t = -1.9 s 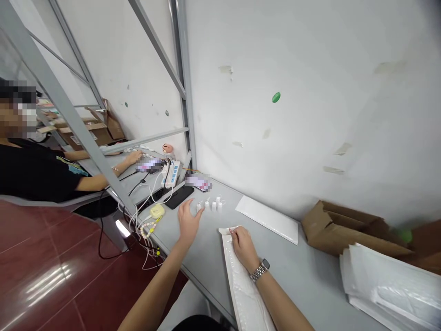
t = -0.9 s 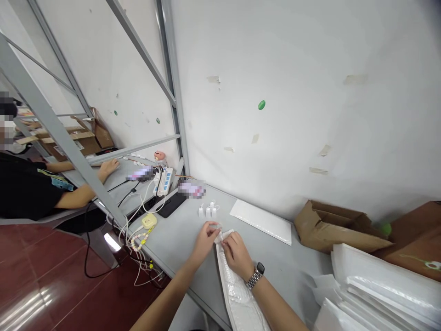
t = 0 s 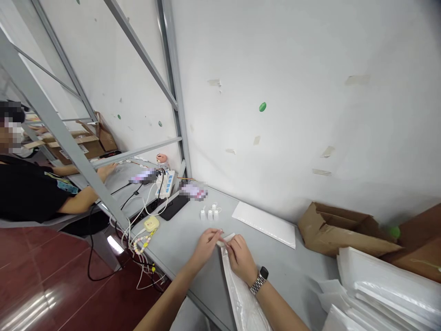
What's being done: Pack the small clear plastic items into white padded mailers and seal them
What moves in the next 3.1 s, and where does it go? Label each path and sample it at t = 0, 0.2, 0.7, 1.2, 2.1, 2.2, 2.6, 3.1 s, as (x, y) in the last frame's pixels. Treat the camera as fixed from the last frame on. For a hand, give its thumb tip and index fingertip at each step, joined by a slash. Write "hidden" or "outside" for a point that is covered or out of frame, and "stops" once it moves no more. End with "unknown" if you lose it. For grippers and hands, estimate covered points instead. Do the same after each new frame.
white padded mailer: (240, 292) (240, 291) (238, 290) (242, 291) (242, 292) (242, 291) (244, 289) (254, 237)
small clear plastic bottle: (203, 216) (203, 216) (201, 220) (227, 239) hidden hidden hidden hidden
left hand: (219, 230)/(222, 236) (204, 218)/(200, 208) (204, 219)/(200, 215) (231, 239)/(231, 241) (230, 238)/(233, 241) (229, 237)/(232, 245) (231, 238)/(233, 237) (259, 268)/(256, 248)
right hand: (228, 245)/(224, 250) (228, 245)/(225, 251) (226, 246)/(224, 253) (230, 245)/(227, 246) (233, 238)/(229, 238) (233, 238)/(229, 238) (239, 235)/(235, 234) (259, 246)/(298, 228)

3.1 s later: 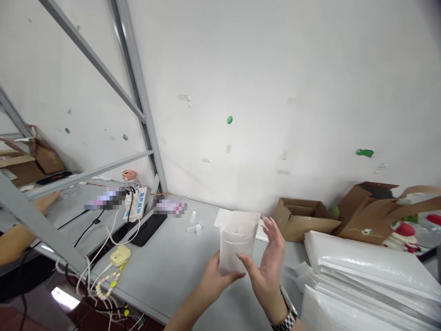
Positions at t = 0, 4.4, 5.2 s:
white padded mailer: (262, 230) (262, 230) (237, 234)
right hand: (241, 249)/(271, 223) (247, 248)/(243, 240) (245, 241)/(238, 236)

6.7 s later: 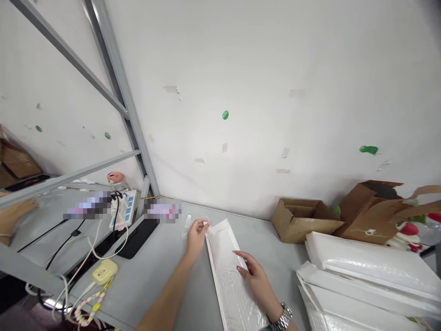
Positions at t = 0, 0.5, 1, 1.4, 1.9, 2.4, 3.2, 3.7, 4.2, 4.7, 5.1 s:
white padded mailer: (233, 280) (234, 280) (235, 281) (243, 276) (246, 274) (246, 275) (242, 273) stops
small clear plastic bottle: (204, 224) (200, 221) (212, 232) (212, 229) (213, 230) hidden hidden hidden hidden hidden hidden
small clear plastic bottle: (185, 235) (185, 235) (185, 235) (185, 235) (185, 235) (185, 235) (203, 226) (213, 227) hidden hidden hidden
small clear plastic bottle: (188, 221) (188, 221) (188, 221) (188, 221) (188, 221) (188, 221) (188, 221) (188, 221) (188, 221) (188, 221) (205, 223)
left hand: (209, 222)/(207, 222) (206, 221)/(202, 218) (212, 223)/(209, 224) (216, 230)/(213, 227) (215, 229)/(213, 227) (212, 227)/(213, 230) (208, 227)/(207, 224) (217, 226)/(216, 221) (223, 232)/(220, 243) (188, 224)/(185, 221) (202, 224)/(203, 222)
right hand: (239, 265)/(234, 252) (239, 265)/(235, 254) (239, 265)/(234, 256) (237, 252)/(237, 253) (221, 234)/(221, 242) (227, 232)/(224, 239) (225, 234)/(222, 236) (222, 240)/(219, 236) (228, 235)/(224, 233) (225, 235)/(222, 232) (227, 232)/(224, 229)

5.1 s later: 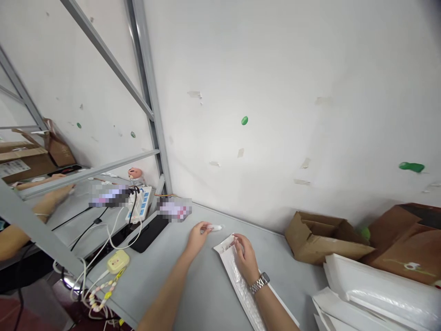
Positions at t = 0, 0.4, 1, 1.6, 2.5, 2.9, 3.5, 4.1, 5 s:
white padded mailer: (251, 288) (253, 286) (256, 293) (278, 266) (270, 226) (281, 228) (247, 231) (240, 218) (239, 225)
small clear plastic bottle: (214, 227) (226, 235) hidden hidden hidden hidden hidden hidden hidden
left hand: (210, 228)/(211, 226) (224, 237)/(228, 233) (235, 248)/(238, 250) (236, 248)/(239, 243) (223, 229)/(229, 229) (240, 255)/(235, 236) (234, 247)/(230, 234) (227, 243)/(229, 234) (225, 244)/(230, 240)
right hand: (237, 240)/(232, 236) (235, 241)/(231, 236) (241, 238)/(240, 228) (254, 266)/(253, 248) (256, 227)/(271, 210) (269, 223)/(289, 205) (245, 234)/(247, 229) (249, 225)/(244, 221) (238, 239)/(236, 235)

